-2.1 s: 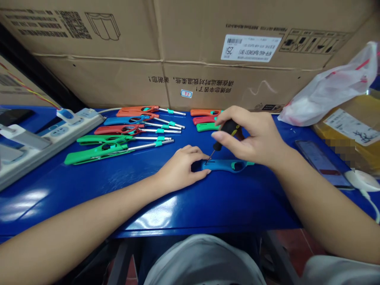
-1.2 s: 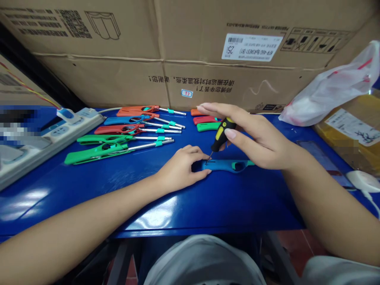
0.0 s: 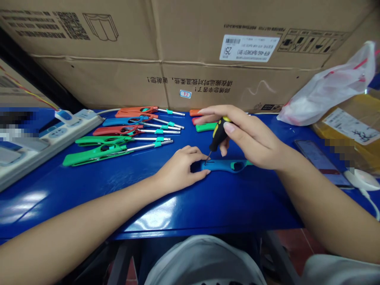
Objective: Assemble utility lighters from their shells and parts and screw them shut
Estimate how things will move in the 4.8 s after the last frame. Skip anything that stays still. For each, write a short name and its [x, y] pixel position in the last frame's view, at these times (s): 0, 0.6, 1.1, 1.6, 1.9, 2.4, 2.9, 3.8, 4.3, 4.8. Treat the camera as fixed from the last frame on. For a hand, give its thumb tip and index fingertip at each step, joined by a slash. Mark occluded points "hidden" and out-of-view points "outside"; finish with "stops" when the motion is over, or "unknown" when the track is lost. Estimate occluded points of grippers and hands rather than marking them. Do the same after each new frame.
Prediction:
black and yellow screwdriver: [218, 135] [220, 136] [216, 143] [217, 135] [219, 135] [220, 137] [218, 133] [224, 137] [218, 138] [217, 138]
right hand: [222, 129]/[198, 116] [206, 146]/[204, 125] [216, 140]/[203, 137] [216, 138]/[196, 120] [210, 139]/[207, 130] [219, 142]/[206, 124] [204, 142]/[201, 109] [213, 141]/[217, 135] [216, 137]/[204, 129] [218, 141]/[193, 121]

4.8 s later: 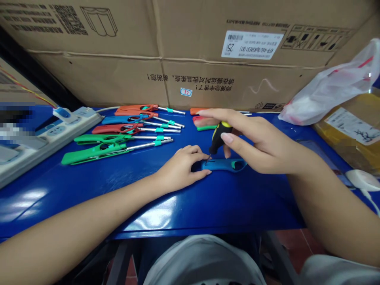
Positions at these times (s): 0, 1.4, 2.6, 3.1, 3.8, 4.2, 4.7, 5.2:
black and yellow screwdriver: [218, 137] [217, 139] [216, 141] [241, 130] [261, 120] [236, 136] [234, 140] [234, 141]
blue utility lighter: [226, 165] [225, 165] [225, 168] [226, 165] [221, 144] [219, 106] [225, 106] [218, 107]
left hand: [210, 171]/[214, 160] [210, 172]/[213, 160] [211, 175]/[207, 165] [203, 174]/[201, 165] [197, 148]/[200, 142] [200, 111]/[199, 110] [215, 122]/[214, 107] [212, 127]/[217, 113]
right hand: [219, 140]/[194, 120] [213, 143]/[204, 133] [217, 145]/[199, 139] [240, 124]/[247, 123] [252, 129]/[250, 119] [236, 142]/[232, 136] [236, 144]/[230, 143] [237, 145]/[227, 142]

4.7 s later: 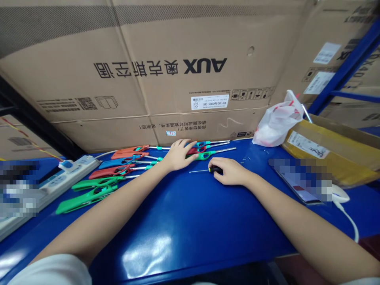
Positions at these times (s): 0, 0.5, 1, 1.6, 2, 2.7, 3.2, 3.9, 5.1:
black and yellow screwdriver: [213, 169] [212, 170] [220, 170] [226, 171] hidden hidden [226, 172] stops
green lighter cover shell: [84, 198] [84, 198] [79, 200] [171, 192] [191, 191] [194, 183] [197, 174] stops
green lighter base shell: [85, 202] [85, 202] [79, 205] [172, 197] [193, 198] [196, 200] [199, 194] [196, 186] [196, 186]
metal nozzle tube with wires: hidden hidden [157, 174] [204, 199] [235, 203] [236, 202] hidden hidden hidden
teal plastic trigger: hidden hidden hidden hidden [200, 196] [206, 198] [205, 192] [212, 194] [212, 192]
left hand: [197, 155]/[196, 142] [197, 159]/[199, 146] [155, 175]/[159, 173] [186, 209]/[192, 180] [188, 201]/[194, 189] [186, 189]/[188, 186] [192, 194]/[190, 193] [193, 205]/[195, 196] [192, 205]/[187, 200]
right hand: [217, 173]/[212, 172] [218, 173]/[209, 171] [225, 174]/[219, 172] [231, 174]/[226, 174] [206, 188]/[203, 182] [206, 186]/[205, 184] [205, 200]/[201, 192] [212, 205]/[209, 203] [215, 192]/[216, 193]

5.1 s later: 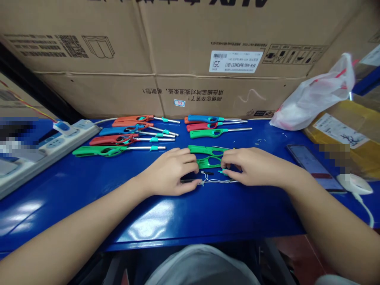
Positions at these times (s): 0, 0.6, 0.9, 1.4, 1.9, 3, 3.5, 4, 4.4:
metal nozzle tube with wires: hidden [253, 178] [251, 175] [248, 172] [246, 173] [246, 172] [244, 171] [245, 167] [245, 165]
clear fuel tank: [192, 181] [193, 183] [195, 185] [189, 185] [191, 191] stops
left hand: [202, 181]/[195, 176] [199, 186]/[195, 182] [198, 188]/[196, 188] [192, 188]/[187, 185] [191, 168]/[194, 163] [203, 180]/[205, 174] [199, 167]/[203, 166] [197, 165]/[203, 161] [195, 167]/[200, 165]
right hand: [227, 171]/[227, 172] [209, 184]/[212, 184] [209, 186]/[214, 190] [212, 186]/[215, 183] [223, 171]/[224, 171] [231, 175]/[231, 178] [227, 174]/[222, 168] [231, 170]/[231, 170] [230, 168]/[227, 169]

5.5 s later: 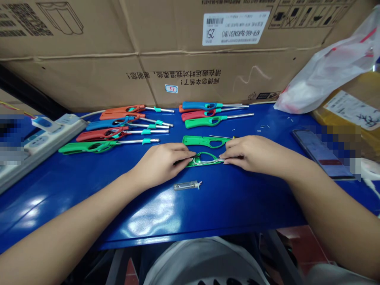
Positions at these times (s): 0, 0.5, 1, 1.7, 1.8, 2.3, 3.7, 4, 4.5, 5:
teal plastic trigger: hidden hidden hidden hidden hidden [222, 150] [208, 160] stops
left hand: [191, 159]/[197, 156] [191, 159]/[197, 157] [191, 160]/[197, 157] [191, 161]/[197, 158] [192, 162]/[197, 158] [193, 160]/[197, 158] [196, 162]/[200, 158] [196, 161]/[201, 158] [199, 164]/[203, 160] [193, 171]/[202, 158]
right hand: [227, 160]/[222, 164] [222, 160]/[222, 165] [220, 165]/[218, 165] [220, 164]/[218, 167] [218, 166]/[217, 169] [217, 151]/[218, 154] [208, 158]/[207, 160] [208, 157]/[206, 160] [205, 158]/[202, 160] [205, 155]/[203, 158]

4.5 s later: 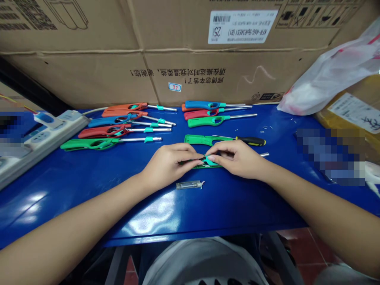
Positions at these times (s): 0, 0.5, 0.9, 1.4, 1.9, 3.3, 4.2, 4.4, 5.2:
left hand: [202, 163]/[206, 159] [195, 170]/[205, 157] stops
right hand: [208, 158]/[205, 160] [208, 155]/[206, 157] [209, 154]/[208, 156] [217, 164]/[212, 164] [213, 158]/[214, 162] [228, 163]/[224, 165] [234, 170]/[226, 177] [238, 166]/[220, 161] [233, 163]/[234, 167]

